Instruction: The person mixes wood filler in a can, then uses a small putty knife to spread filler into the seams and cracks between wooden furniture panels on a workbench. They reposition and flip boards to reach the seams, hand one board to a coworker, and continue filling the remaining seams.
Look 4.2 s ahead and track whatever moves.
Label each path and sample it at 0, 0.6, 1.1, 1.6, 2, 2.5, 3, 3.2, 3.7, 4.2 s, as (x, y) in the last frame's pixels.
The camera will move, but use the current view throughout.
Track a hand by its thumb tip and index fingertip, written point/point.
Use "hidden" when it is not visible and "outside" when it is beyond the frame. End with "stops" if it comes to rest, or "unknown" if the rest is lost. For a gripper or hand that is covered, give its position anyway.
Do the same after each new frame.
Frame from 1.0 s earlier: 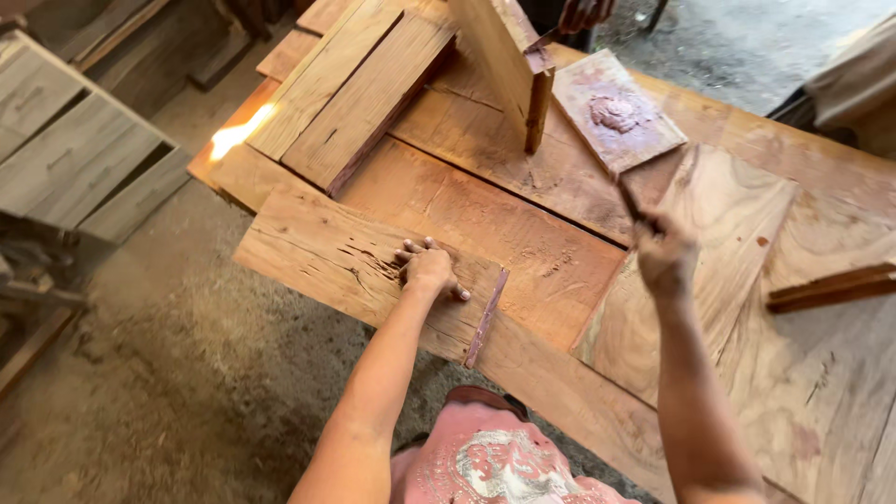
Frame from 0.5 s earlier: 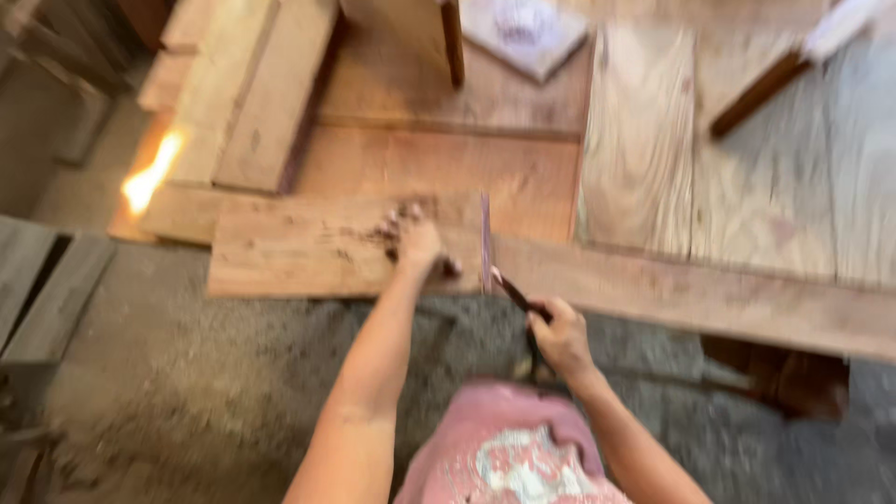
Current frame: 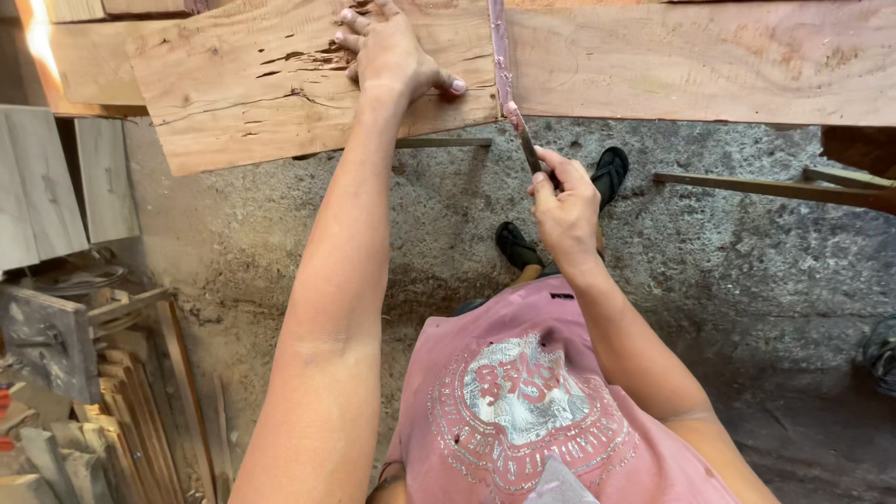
small putty knife: (528, 146) (515, 139) (521, 113) (519, 95) (515, 65) (521, 48) (524, 33) (505, 33) (501, 34) outside
right hand: (539, 176)/(537, 150) (519, 174)/(519, 145) (520, 140)/(517, 115) (521, 121)/(515, 95) (522, 94)/(512, 68) (536, 72)/(529, 44) (536, 61)/(527, 34) (508, 56)/(506, 29) (507, 62)/(496, 31) (509, 12)/outside

